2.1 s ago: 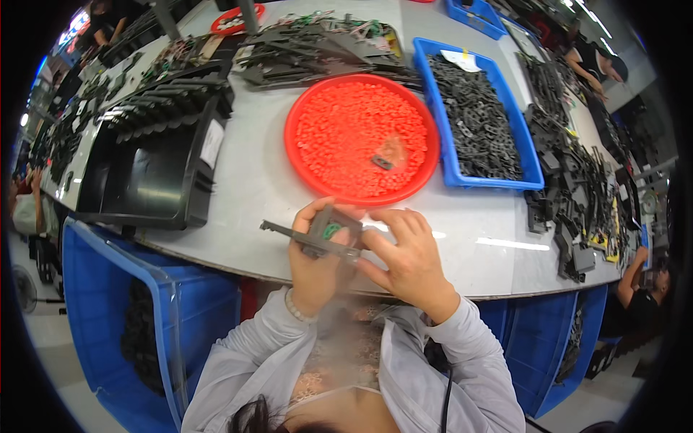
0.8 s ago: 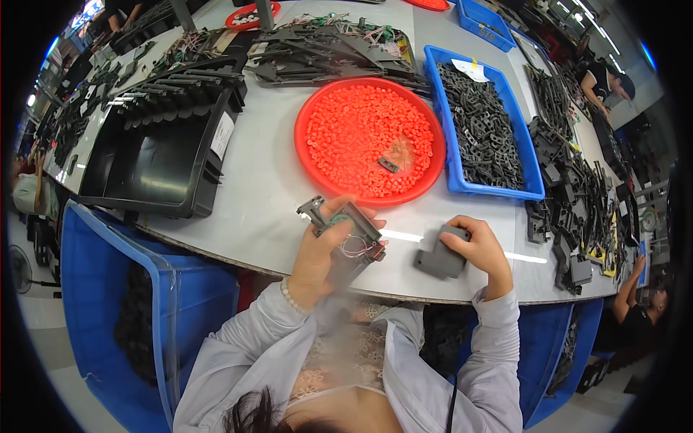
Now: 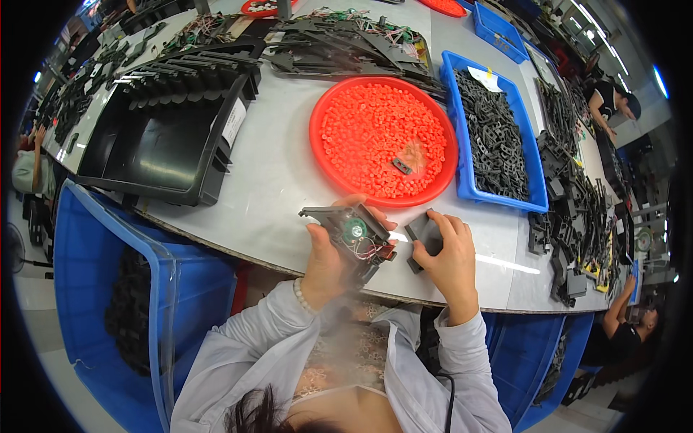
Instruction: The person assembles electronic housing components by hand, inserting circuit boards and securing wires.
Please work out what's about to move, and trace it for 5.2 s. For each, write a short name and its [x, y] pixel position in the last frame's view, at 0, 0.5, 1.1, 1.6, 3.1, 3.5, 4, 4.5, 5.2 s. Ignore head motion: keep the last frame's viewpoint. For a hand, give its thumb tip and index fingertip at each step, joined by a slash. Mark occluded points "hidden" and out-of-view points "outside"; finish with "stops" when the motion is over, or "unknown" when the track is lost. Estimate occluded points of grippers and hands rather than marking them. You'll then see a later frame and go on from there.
gray housing assembly with rail and green disc: [357, 238] [355, 234] [353, 234] [338, 235] [335, 202] [416, 174] [194, 60] [140, 112] [218, 120]
smooth gray housing cover: [426, 237] [387, 254] [382, 255] [362, 239] [366, 209] [432, 182] [198, 61] [140, 118] [218, 126]
left hand: [297, 225]/[362, 197] [315, 236]/[369, 201] [347, 245]/[369, 204] [300, 230]/[357, 194] [328, 188]/[369, 185] [421, 163]/[435, 154] [195, 50]/[190, 36] [137, 109]/[131, 110] [225, 133]/[214, 104]
right hand: [422, 245]/[434, 214] [383, 275]/[389, 221] [381, 274]/[382, 224] [353, 295]/[394, 212] [356, 245]/[392, 197] [423, 213]/[462, 169] [432, 214]/[452, 179] [387, 275]/[387, 253] [378, 275]/[375, 255]

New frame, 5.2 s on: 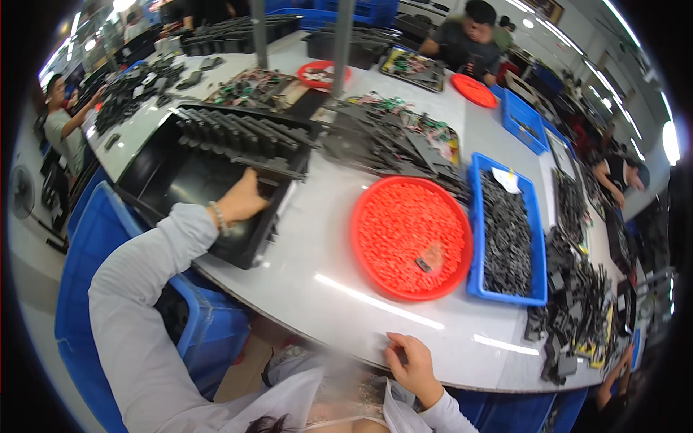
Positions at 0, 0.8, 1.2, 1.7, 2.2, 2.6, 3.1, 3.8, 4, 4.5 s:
long gray rail with wired electronics: hidden hidden [434, 147] [509, 106] [551, 106] [585, 131] [586, 180] [600, 235] [590, 254] [579, 269]
left hand: [272, 201]/[265, 169] [445, 357]/[454, 344] [140, 276]/[133, 270] [207, 325]/[203, 280] [216, 318]/[212, 280] [218, 321]/[218, 290] [221, 301]/[218, 285] [201, 307]/[204, 308] [215, 318]/[218, 304] [117, 298]/[111, 269]
right hand: [388, 352]/[390, 335] [437, 167]/[446, 150] [445, 152]/[444, 145] [505, 127]/[500, 122] [544, 124]/[538, 121] [575, 157]/[565, 149] [570, 202]/[566, 196] [579, 255]/[575, 250] [569, 273]/[566, 267] [558, 286]/[555, 282]

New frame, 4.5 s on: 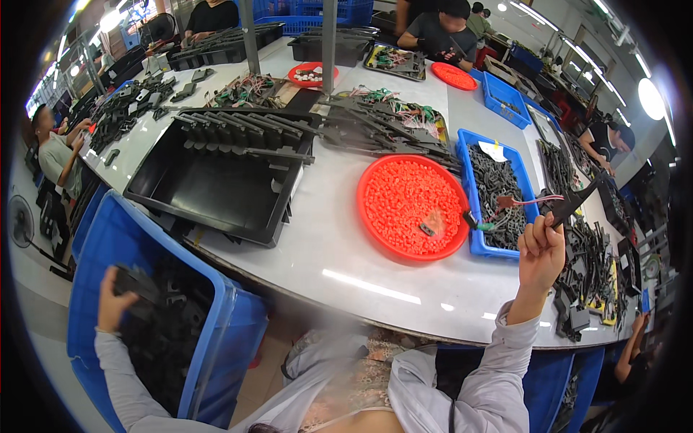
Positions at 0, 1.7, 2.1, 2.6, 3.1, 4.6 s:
long gray rail with wired electronics: [567, 207] [511, 245] [456, 256] [436, 261] [419, 279] [382, 285]
gray plastic housing half: [132, 284] [467, 228] [442, 274] [397, 266] [409, 271] [381, 276]
gray plastic housing half with round socket: [146, 293] [335, 218] stops
left hand: [135, 297]/[127, 269] [457, 227]/[452, 213] [448, 276]/[455, 264] [408, 293]/[410, 242] [416, 309]/[423, 255] [398, 302]/[395, 265]
right hand: [552, 226]/[548, 222] [469, 256]/[484, 241] [447, 271]/[449, 257] [454, 274]/[447, 271] [446, 288]/[449, 284] [435, 220]/[435, 215]

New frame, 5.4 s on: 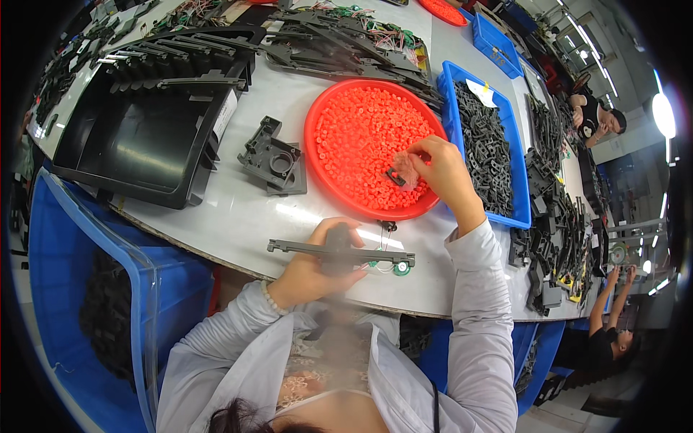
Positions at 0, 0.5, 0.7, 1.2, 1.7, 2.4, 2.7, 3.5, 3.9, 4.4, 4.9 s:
long gray rail with wired electronics: [341, 254] [341, 254] [341, 254] [343, 255] [342, 254] [325, 250] [321, 248] [331, 256] [330, 254] [329, 237] [342, 264]
gray plastic housing half: [338, 242] [338, 242] [337, 242] [339, 243] [337, 243] [329, 240] [327, 240] [347, 246] [346, 243] [357, 228] [365, 241]
small dark button holder: [395, 176] [395, 176] [395, 176] [395, 176] [395, 176] [397, 175] [396, 173] [385, 247] [383, 247] [379, 246] hidden
left hand: [357, 276]/[355, 228] [359, 277]/[355, 229] [359, 277]/[355, 228] [360, 278]/[356, 230] [360, 278]/[355, 229] [349, 272]/[345, 224] [347, 273]/[343, 225] [362, 286]/[366, 229] [364, 285]/[366, 226] [369, 285]/[365, 181] [378, 305]/[381, 195]
right hand: [412, 157]/[412, 153] [403, 150]/[409, 148] [407, 155]/[414, 154] [413, 185]/[412, 175] [411, 190]/[407, 179] [402, 185]/[401, 164] [402, 184]/[398, 163] [400, 257]/[388, 240] [394, 258]/[386, 243] [390, 262]/[390, 252] [393, 273]/[388, 259]

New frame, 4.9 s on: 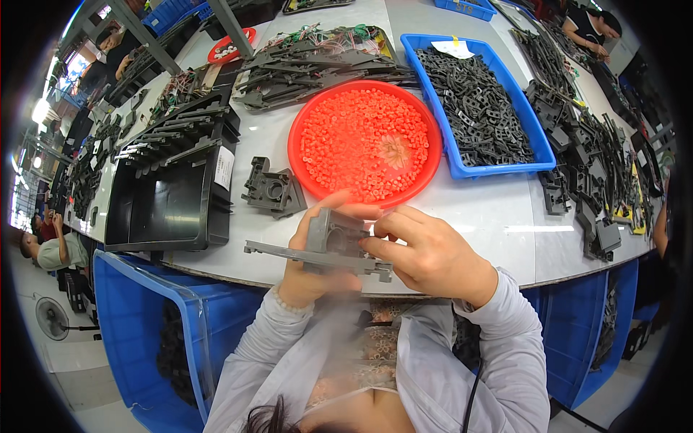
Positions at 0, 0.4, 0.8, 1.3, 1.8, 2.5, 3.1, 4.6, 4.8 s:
long gray rail with wired electronics: [319, 260] [329, 258] [321, 252] [321, 254] [297, 231] [286, 221] [289, 215] [303, 251] [305, 254]
gray plastic housing half: [337, 235] [340, 234] [331, 232] [329, 233] [324, 222] [316, 218] [314, 216] [329, 229] [328, 229]
small dark button holder: hidden hidden hidden hidden [358, 243] [351, 243] [350, 231] hidden hidden
left hand: [363, 291]/[346, 189] [369, 289]/[350, 199] [356, 281]/[343, 202] [355, 281]/[341, 203] [327, 270]/[330, 180] [312, 267]/[327, 175] [339, 236]/[324, 178] [348, 239]/[330, 182] [350, 240]/[330, 182]
right hand: [387, 258]/[377, 246] [388, 264]/[380, 251] [379, 261]/[362, 246] [376, 261]/[360, 248] [390, 236]/[374, 215] [373, 283]/[360, 291] [380, 270]/[374, 255] [376, 248]/[379, 236] [374, 248]/[380, 237]

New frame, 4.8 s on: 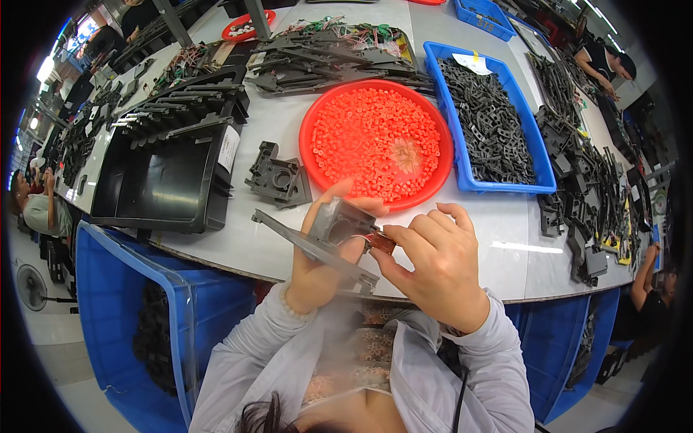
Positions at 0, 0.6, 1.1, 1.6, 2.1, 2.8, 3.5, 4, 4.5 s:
long gray rail with wired electronics: [315, 250] [312, 262] [297, 265] [308, 262] [309, 255] [301, 231] [331, 221] [333, 219] [307, 222]
gray plastic housing half: [341, 226] [340, 233] [339, 236] [346, 234] [345, 234] [339, 220] [358, 251] [360, 250] [345, 231]
left hand: [364, 240]/[349, 178] [364, 249]/[348, 186] [352, 253]/[338, 185] [359, 250]/[341, 188] [358, 245]/[347, 192] [341, 235]/[344, 184] [315, 251]/[370, 208] [346, 244]/[373, 217] [345, 222]/[359, 203]
right hand: [385, 250]/[393, 240] [381, 253]/[388, 238] [377, 255]/[386, 243] [378, 254]/[384, 235] [380, 255]/[387, 237] [417, 220]/[416, 194] [356, 252]/[359, 234] [358, 241]/[355, 216] [430, 235]/[423, 213]

